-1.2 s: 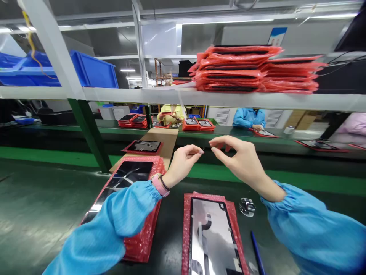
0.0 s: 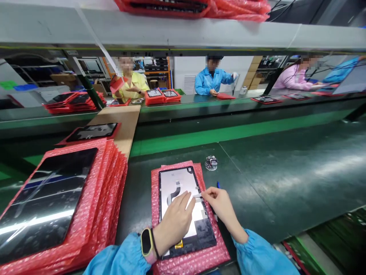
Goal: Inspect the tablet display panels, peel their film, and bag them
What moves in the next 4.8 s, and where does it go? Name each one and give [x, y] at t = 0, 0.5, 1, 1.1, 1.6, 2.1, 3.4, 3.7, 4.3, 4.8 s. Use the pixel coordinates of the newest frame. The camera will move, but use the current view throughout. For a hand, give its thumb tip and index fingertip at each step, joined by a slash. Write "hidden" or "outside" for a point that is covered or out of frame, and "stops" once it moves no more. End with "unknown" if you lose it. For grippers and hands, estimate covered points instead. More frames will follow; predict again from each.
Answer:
left hand: [188, 210]/[195, 200] [188, 209]/[194, 199] [187, 210]/[195, 199] [186, 210]/[195, 199] [186, 211]/[200, 195] [186, 209]/[198, 196] [189, 205]/[201, 197] [190, 201]/[201, 197] stops

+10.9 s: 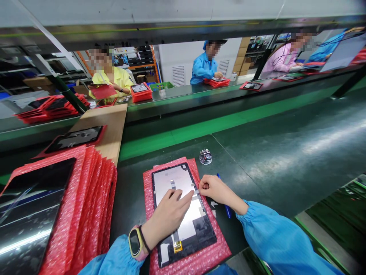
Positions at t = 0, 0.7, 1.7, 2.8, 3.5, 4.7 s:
blue pen: [227, 210] [227, 210] [227, 210] [227, 210] [230, 215] [200, 252]
left hand: [183, 205]/[191, 198] [189, 202]/[197, 196] [192, 199]/[196, 197] [185, 193]/[196, 182] [170, 198]/[180, 187] [145, 226]/[149, 210]
right hand: [203, 191]/[200, 193] [201, 190]/[200, 194] [194, 188]/[197, 188] [213, 203]/[210, 204] [229, 191]/[218, 191] [193, 212]/[207, 221]

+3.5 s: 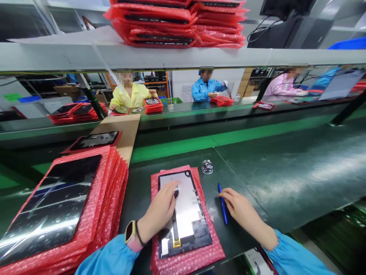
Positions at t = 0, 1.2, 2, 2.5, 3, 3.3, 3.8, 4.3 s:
tablet display panel: [182, 210] [182, 210] [182, 205] [176, 176] [171, 146] [176, 157] [175, 154] [178, 162]
blue pen: [222, 203] [214, 215] [223, 210] [233, 190] [206, 153] [212, 153] [207, 163] [214, 167]
small white tape strip: [196, 194] [196, 194] [196, 196] [199, 169] hidden hidden hidden hidden
clear protective film: hidden hidden hidden hidden hidden [173, 155] [171, 152] [151, 138]
left hand: [175, 197]/[184, 189] [154, 217]/[156, 206] [177, 200]/[177, 194] [154, 167]/[154, 157] [152, 163]/[158, 150] [165, 174]/[177, 160] [150, 167]/[156, 166] [121, 146]/[124, 148]
right hand: [227, 199]/[218, 199] [194, 212]/[205, 222] [204, 200]/[208, 211] [209, 171]/[203, 166] [199, 145]/[190, 133] [205, 148]/[179, 153] [200, 162]/[183, 154] [207, 164]/[183, 157]

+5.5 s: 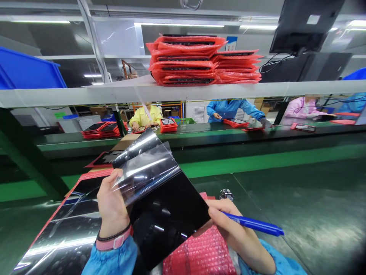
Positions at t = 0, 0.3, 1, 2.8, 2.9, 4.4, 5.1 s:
tablet display panel: [160, 202] [171, 208] [171, 206] [209, 214] [207, 217] [204, 229] [191, 249]
blue pen: [252, 223] [240, 221] [206, 219] hidden [246, 188] [235, 182] [233, 186]
clear protective film: [148, 168] [166, 186] [169, 205] [210, 218] [210, 219] [237, 224] [191, 246]
left hand: [118, 173]/[118, 174] [126, 174]/[132, 183] [133, 185]/[146, 187] [186, 221]/[180, 191] [185, 218]/[181, 187] [169, 187]/[163, 164] [164, 198]/[159, 184]
right hand: [211, 208]/[196, 212] [201, 202]/[196, 199] [185, 219]/[204, 186] unknown

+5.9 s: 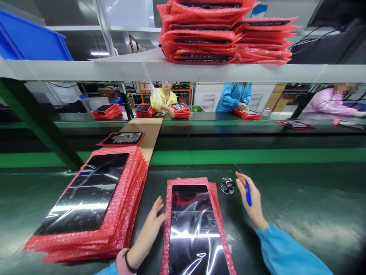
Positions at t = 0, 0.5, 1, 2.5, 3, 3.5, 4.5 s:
tablet display panel: [196, 229] [184, 228] hidden [107, 165] [107, 165] [107, 165] hidden
blue pen: [248, 191] [215, 236] [212, 235] hidden hidden hidden hidden
clear protective film: [196, 229] [183, 231] hidden [107, 165] [107, 165] [107, 165] hidden
red bubble wrap bag: [196, 228] [184, 232] hidden [106, 160] [106, 160] [106, 160] hidden
tablet display panel with red bubble bag: [123, 139] [123, 139] [123, 139] [125, 138] [123, 134] [119, 127] [106, 187]
left hand: [168, 209]/[163, 196] [175, 214]/[173, 207] unknown
right hand: [233, 181]/[232, 177] [202, 234]/[200, 219] [206, 223]/[196, 212] [152, 149]/[152, 149] [150, 148]/[149, 147] [125, 118]/[124, 122] [113, 157]/[114, 151]

